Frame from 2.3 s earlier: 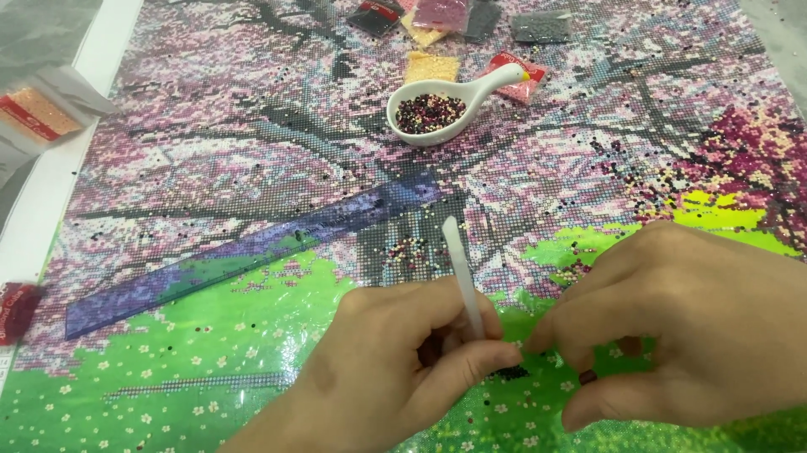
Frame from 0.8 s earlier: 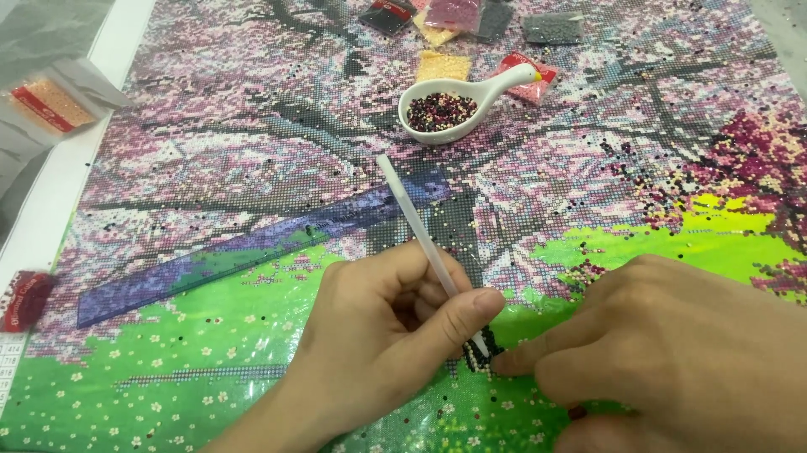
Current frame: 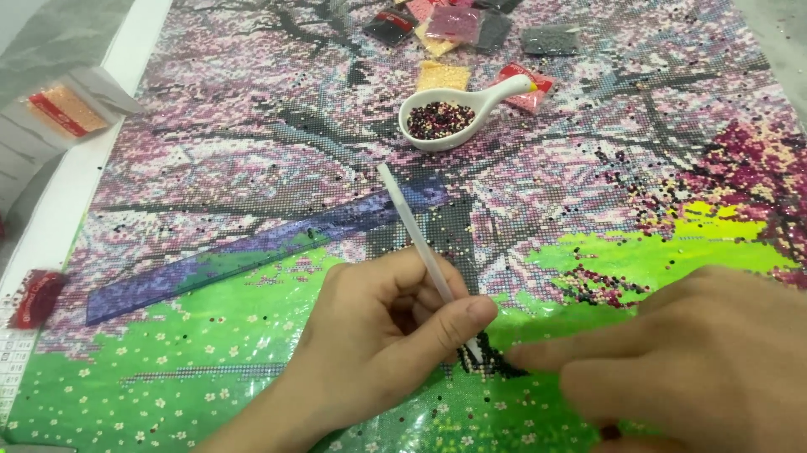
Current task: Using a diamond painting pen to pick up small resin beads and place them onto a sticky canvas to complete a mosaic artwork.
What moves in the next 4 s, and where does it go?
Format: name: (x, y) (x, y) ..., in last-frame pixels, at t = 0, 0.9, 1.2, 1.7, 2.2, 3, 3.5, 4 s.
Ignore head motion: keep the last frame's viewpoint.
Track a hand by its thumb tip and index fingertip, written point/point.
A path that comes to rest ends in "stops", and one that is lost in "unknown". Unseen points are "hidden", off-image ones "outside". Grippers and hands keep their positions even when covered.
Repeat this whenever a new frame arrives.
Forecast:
translucent white diamond painting pen: (430, 260) (432, 265) (433, 267) (430, 266) (403, 285) (369, 334) (374, 343) (346, 336)
left hand: (485, 308)/(460, 322) (489, 314)/(463, 326) (487, 313)/(461, 326) (485, 316)/(462, 327) (480, 351)/(456, 348) (456, 330)/(475, 361) (472, 352)/(485, 377) (471, 360)/(464, 355)
right hand: (572, 448)/(617, 419) (559, 443)/(603, 413) (567, 436)/(630, 395) (561, 438)/(617, 408) (755, 392)/(732, 371) (766, 312)/(755, 363) (752, 380)/(737, 384) (731, 398)/(720, 394)

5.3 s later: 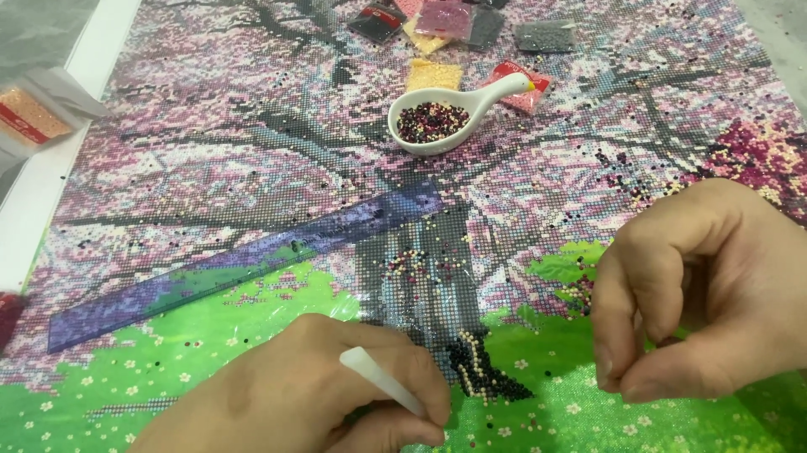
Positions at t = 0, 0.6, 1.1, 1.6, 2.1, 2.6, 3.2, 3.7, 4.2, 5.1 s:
translucent white diamond painting pen: (397, 391) (410, 393) (233, 339) (202, 362) (414, 328) (455, 345) (465, 358) (458, 351) (435, 317) (298, 340)
left hand: (451, 417)/(438, 436) (450, 428)/(438, 429) (321, 421)/(364, 396) (279, 435)/(365, 406) (499, 359)/(485, 350) (512, 374)/(504, 357) (522, 382)/(509, 369) (514, 378)/(510, 363) (507, 363)/(495, 355) (413, 328)/(407, 310)
right hand: (621, 396)/(677, 339) (624, 409)/(667, 364) (554, 404)/(649, 385) (535, 409)/(644, 390) (606, 200)/(643, 229) (610, 182)/(619, 226) (598, 186)/(606, 231) (589, 188)/(603, 229) (591, 187)/(602, 228) (559, 261)/(588, 294)

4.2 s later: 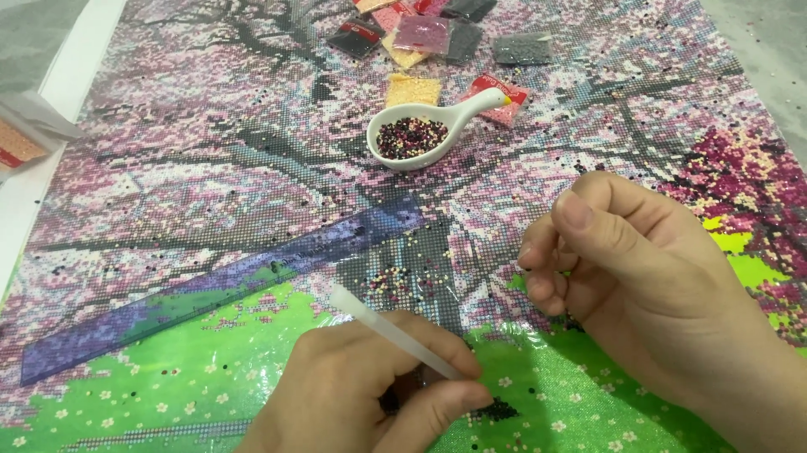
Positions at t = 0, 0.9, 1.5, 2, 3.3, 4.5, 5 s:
translucent white diamond painting pen: (410, 345) (250, 391) (194, 402) (207, 395) (204, 379) (296, 254) (316, 269)
left hand: (482, 392)/(471, 382) (371, 373)/(366, 353) (367, 386)/(357, 366) (370, 389)/(367, 375) (350, 373)/(352, 354) (338, 292)/(337, 294) (358, 311)/(358, 313)
right hand: (562, 208)/(575, 249) (530, 286)/(561, 318) (556, 313)/(574, 353) (556, 334)/(568, 364) (563, 313)/(579, 354) (492, 377)/(521, 362) (493, 383)/(515, 365)

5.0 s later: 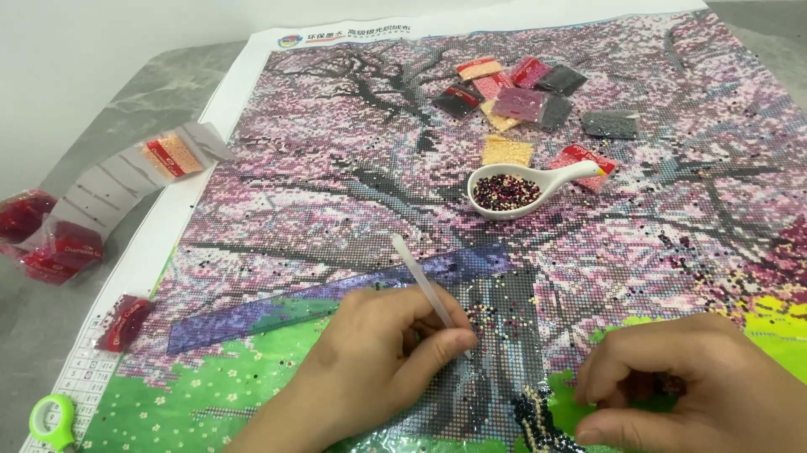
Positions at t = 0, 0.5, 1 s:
translucent white diamond painting pen: (432, 297) (468, 350) (478, 364)
left hand: (467, 338)/(464, 340) (506, 406)/(497, 405) outside/(544, 448)
right hand: (574, 428)/(596, 415) (574, 436)/(589, 417) outside

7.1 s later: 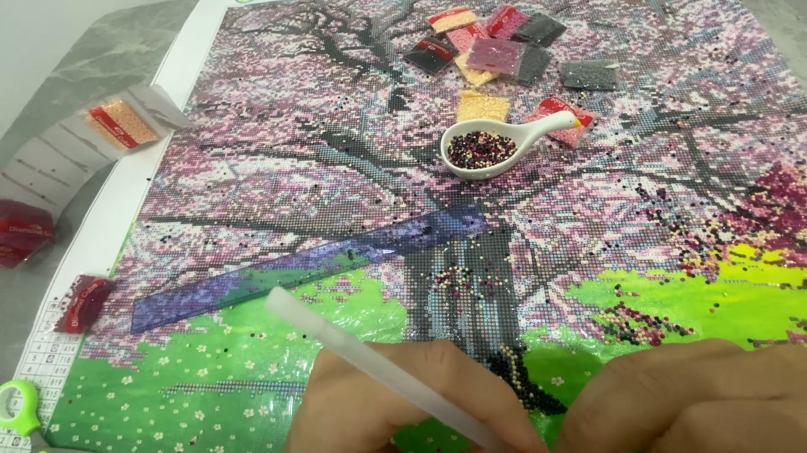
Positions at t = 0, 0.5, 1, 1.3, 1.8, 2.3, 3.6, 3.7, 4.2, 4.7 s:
translucent white diamond painting pen: (397, 380) (430, 354) (446, 358) (441, 359) (470, 360) (497, 353) (504, 387) (496, 371) (501, 364) (508, 369)
left hand: (548, 426)/(520, 429) (533, 432)/(510, 417) (535, 434)/(511, 421) (529, 438)/(505, 424) (554, 423)/(531, 413) (547, 403)/(527, 392) (551, 423)/(538, 398) (552, 418)/(534, 398) (553, 414)/(534, 395) (557, 416)/(544, 399)

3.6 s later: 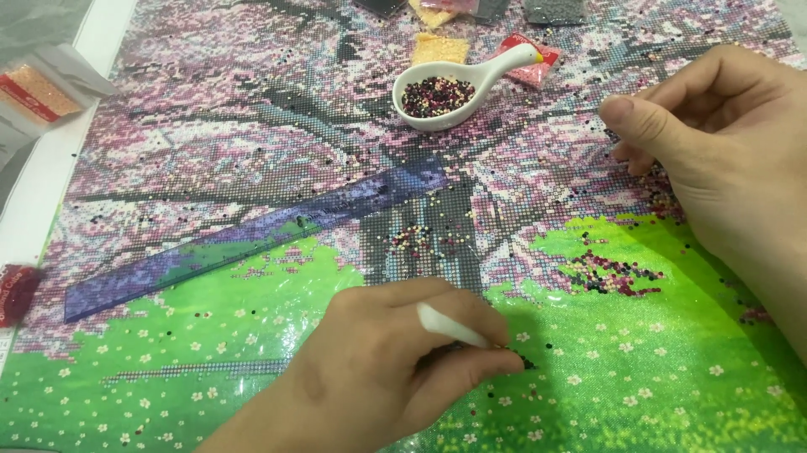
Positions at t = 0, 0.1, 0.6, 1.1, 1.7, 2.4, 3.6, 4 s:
translucent white diamond painting pen: (463, 333) (453, 317) (461, 311) (467, 315) (463, 319) (461, 331) (350, 232) (264, 152)
left hand: (513, 366)/(498, 342) (513, 361)/(494, 342) (515, 357)/(497, 340) (519, 359)/(507, 343) (520, 360)/(505, 341) (515, 352)/(510, 344) (428, 277)/(424, 287) (326, 197)/(327, 236)
right hand: (602, 100)/(643, 115) (600, 100)/(639, 116) (601, 103)/(644, 117) (598, 105)/(641, 121) (600, 104)/(643, 121) (598, 104)/(643, 121) (580, 431)/(512, 366) outside/(592, 435)

